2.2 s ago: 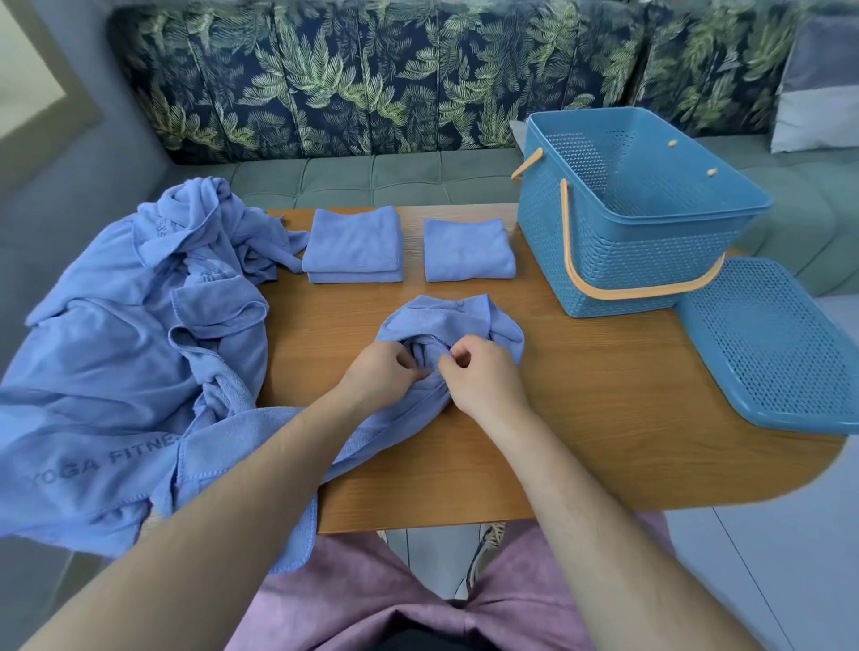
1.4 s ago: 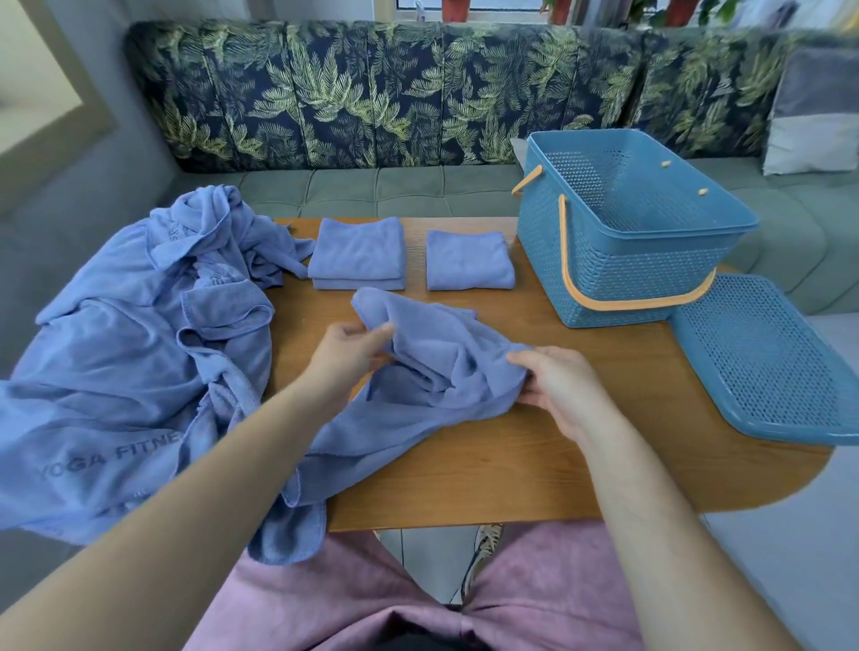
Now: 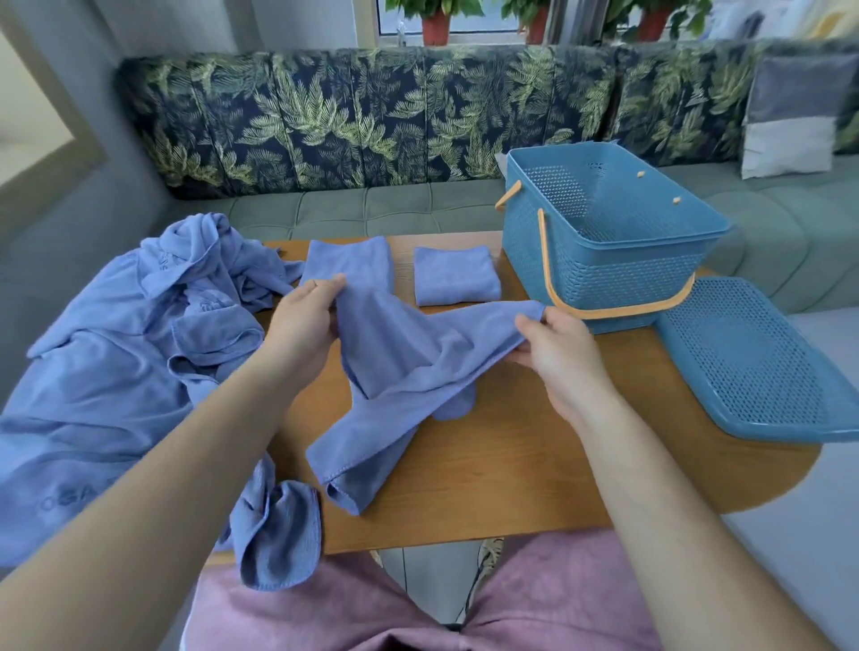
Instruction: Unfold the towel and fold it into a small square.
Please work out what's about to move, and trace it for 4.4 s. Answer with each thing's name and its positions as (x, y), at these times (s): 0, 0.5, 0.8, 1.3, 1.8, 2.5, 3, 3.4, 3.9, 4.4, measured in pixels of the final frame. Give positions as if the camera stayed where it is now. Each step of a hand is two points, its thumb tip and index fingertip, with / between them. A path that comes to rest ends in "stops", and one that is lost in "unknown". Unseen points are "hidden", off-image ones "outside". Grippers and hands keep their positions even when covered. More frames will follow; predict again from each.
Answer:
blue towel with Yoga Fitness logo: (409, 365) (387, 277) (378, 275) (408, 299) (387, 182) (415, 349) (415, 345) (417, 362) (425, 409) (423, 439)
left hand: (343, 281)/(334, 299) (241, 170)/(248, 140) (211, 137)/(204, 106) (189, 121)/(172, 78) (191, 33)/(191, 24) (319, 414)/(320, 409) (353, 417)/(356, 396) (407, 419)/(399, 385) (418, 408)/(410, 373) (368, 342)/(360, 330)
right hand: (520, 325)/(504, 319) (537, 203)/(505, 149) (557, 137)/(548, 123) (614, 86)/(611, 67) (563, 48)/(557, 20) (528, 407)/(517, 396) (497, 410)/(495, 397) (432, 412)/(446, 371) (430, 414)/(436, 381) (446, 340)/(445, 322)

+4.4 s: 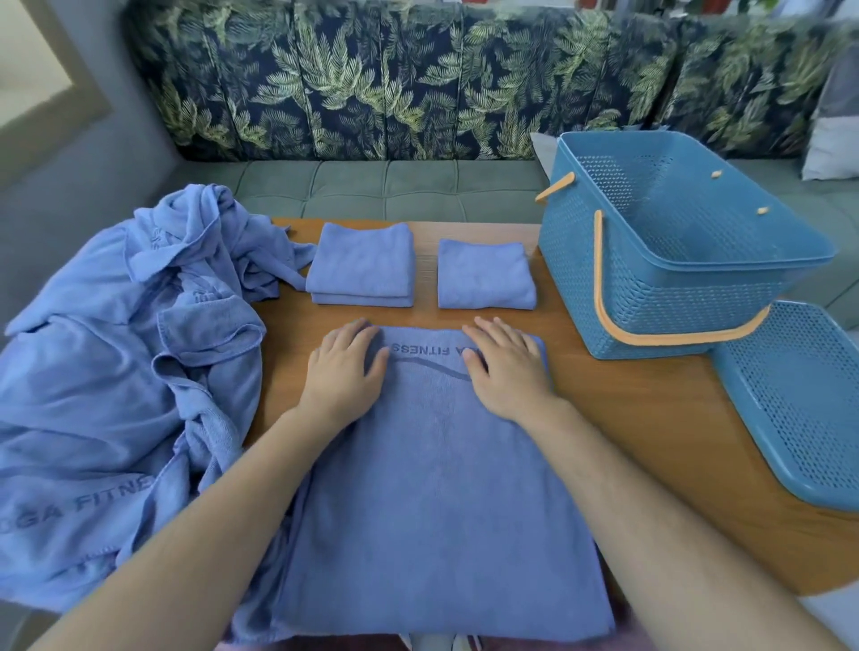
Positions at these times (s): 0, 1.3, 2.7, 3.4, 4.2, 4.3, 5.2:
blue towel with Yoga Fitness logo: (436, 463) (435, 463) (439, 459) (440, 457) (439, 458) (440, 445) (428, 305)
left hand: (381, 349)/(374, 333) (359, 342)/(366, 334) (345, 327)/(339, 341) (341, 328)/(341, 331) (328, 314)/(327, 323) (314, 286)/(311, 295) (193, 56)/(190, 73)
right hand: (470, 353)/(469, 329) (499, 349)/(497, 340) (522, 346)/(526, 343) (531, 344)/(534, 344) (544, 334)/(535, 326) (554, 298)/(548, 294) (667, 93)/(667, 93)

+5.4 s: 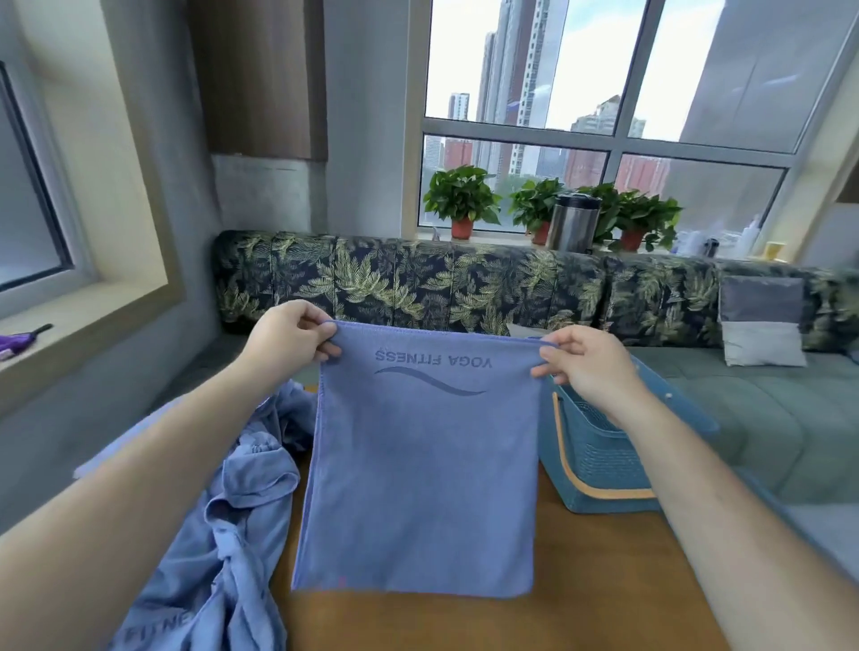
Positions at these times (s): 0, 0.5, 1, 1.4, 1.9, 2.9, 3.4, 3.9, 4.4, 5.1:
blue towel with Yoga Fitness logo: (423, 459) (449, 474) (453, 607) (450, 564) (449, 559) (451, 580) (459, 585) (460, 589) (458, 634) (455, 587)
left hand: (327, 328)/(326, 331) (335, 459)/(331, 464) (340, 574)/(336, 588) (368, 489)/(362, 495) (421, 515)/(421, 494) (430, 536)/(415, 543) (426, 578)/(428, 538) outside outside (429, 542)/(422, 514)
right hand: (548, 351)/(546, 349) (575, 497)/(568, 489) (582, 604)/(580, 603) (541, 515)/(544, 518) (501, 523)/(503, 495) (485, 561)/(468, 546) (507, 580)/(499, 555) outside outside (496, 561)/(492, 538)

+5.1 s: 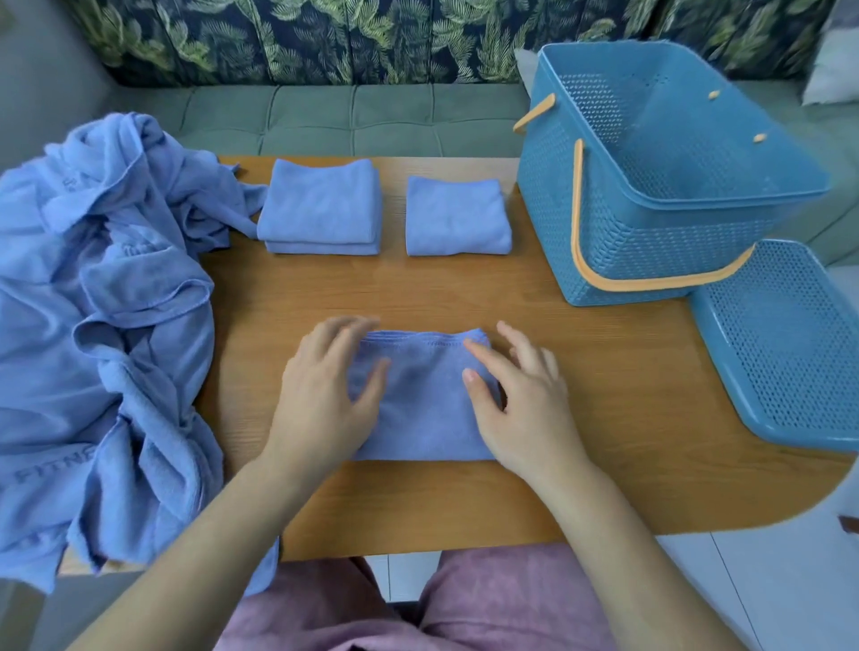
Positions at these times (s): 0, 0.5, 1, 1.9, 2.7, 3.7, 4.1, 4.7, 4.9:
blue towel with Yoga Fitness logo: (423, 396) (419, 401) (450, 220) (455, 199) stops
blue microfiber towel: (154, 450) (154, 450) (154, 450) (154, 450) (160, 456) (362, 450) (363, 458) (306, 482) (301, 516)
left hand: (384, 359)/(375, 326) (382, 416)/(367, 379) (408, 229)/(404, 188) (422, 259)/(424, 232) (133, 379)/(113, 360) (364, 377)/(353, 393) (333, 378)/(324, 401) (113, 238)/(81, 241) outside
right hand: (471, 374)/(468, 346) (470, 418)/(467, 382) (513, 236)/(508, 203) (443, 265)/(441, 240) (132, 359)/(152, 337) (459, 358)/(468, 387) (446, 375)/(461, 402) (526, 266)/(512, 296) (635, 170)/(603, 253)

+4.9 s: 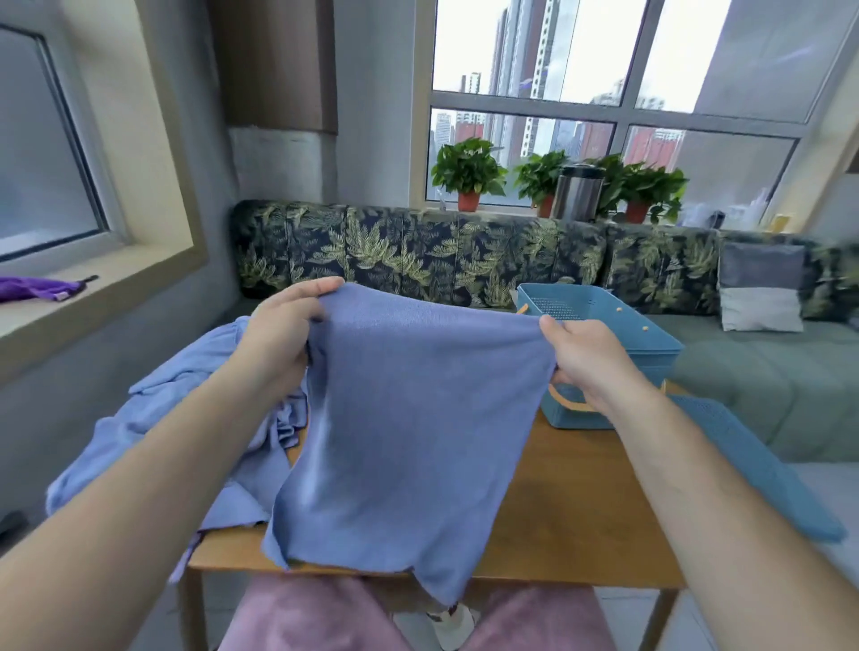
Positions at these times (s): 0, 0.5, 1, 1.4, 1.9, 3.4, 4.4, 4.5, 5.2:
blue microfiber towel: (409, 430) (440, 404) (435, 391) (429, 349) (428, 465) (427, 538) stops
left hand: (325, 314)/(341, 285) (320, 274)/(324, 257) (352, 249)/(357, 246) (336, 302)/(342, 300) (353, 494)/(353, 499) (377, 457)/(360, 459) (377, 452)/(374, 443) (376, 443)/(375, 458) (380, 455)/(385, 454)
right hand: (543, 312)/(543, 352) (569, 298)/(556, 284) (536, 260)/(534, 253) (534, 318)/(533, 311) (504, 503)/(507, 515) (487, 463)/(498, 452) (515, 462)/(504, 441) (502, 459)/(499, 450) (518, 472)/(492, 450)

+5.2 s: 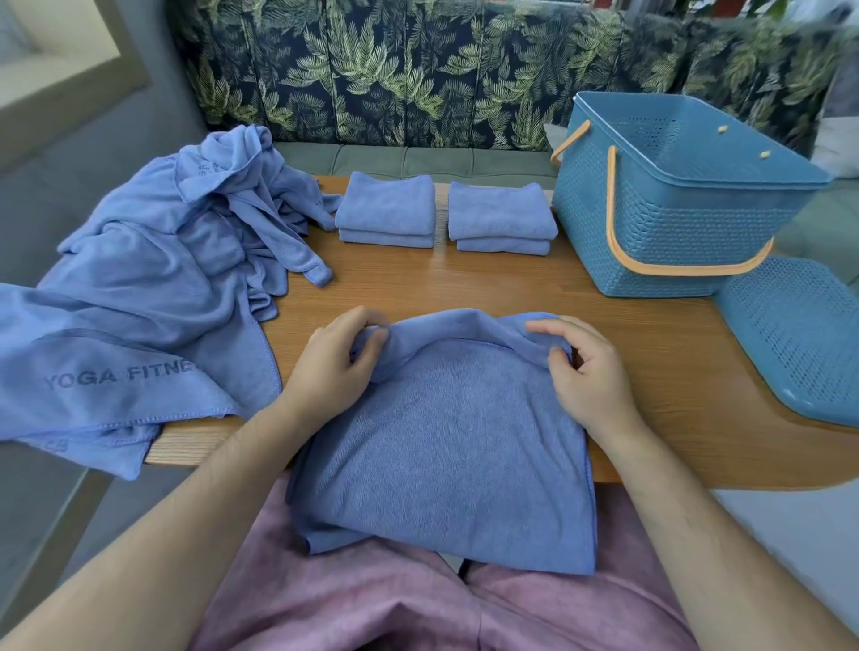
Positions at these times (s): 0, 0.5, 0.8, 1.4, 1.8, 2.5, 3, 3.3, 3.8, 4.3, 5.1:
blue microfiber towel: (447, 436) (449, 433) (448, 434) (449, 430) (446, 429) (448, 440) (445, 443) (446, 438) (448, 420) (457, 285) (460, 327)
left hand: (380, 333)/(387, 332) (362, 321)/(349, 307) (379, 330)/(377, 318) (402, 373)/(382, 351) (371, 341)/(369, 343) (358, 320)/(349, 328) (357, 335)/(351, 335) (346, 320)/(346, 320) (335, 290)/(327, 288) (309, 97)/(312, 109) (325, 359)/(327, 365)
right hand: (561, 354)/(530, 328) (538, 354)/(543, 308) (531, 356)/(529, 344) (546, 348)/(547, 348) (549, 352)/(540, 349) (550, 342)/(564, 355) (551, 344)/(558, 352) (553, 340)/(565, 343) (578, 322)/(575, 306) (640, 134)/(636, 141) (583, 401)/(573, 398)

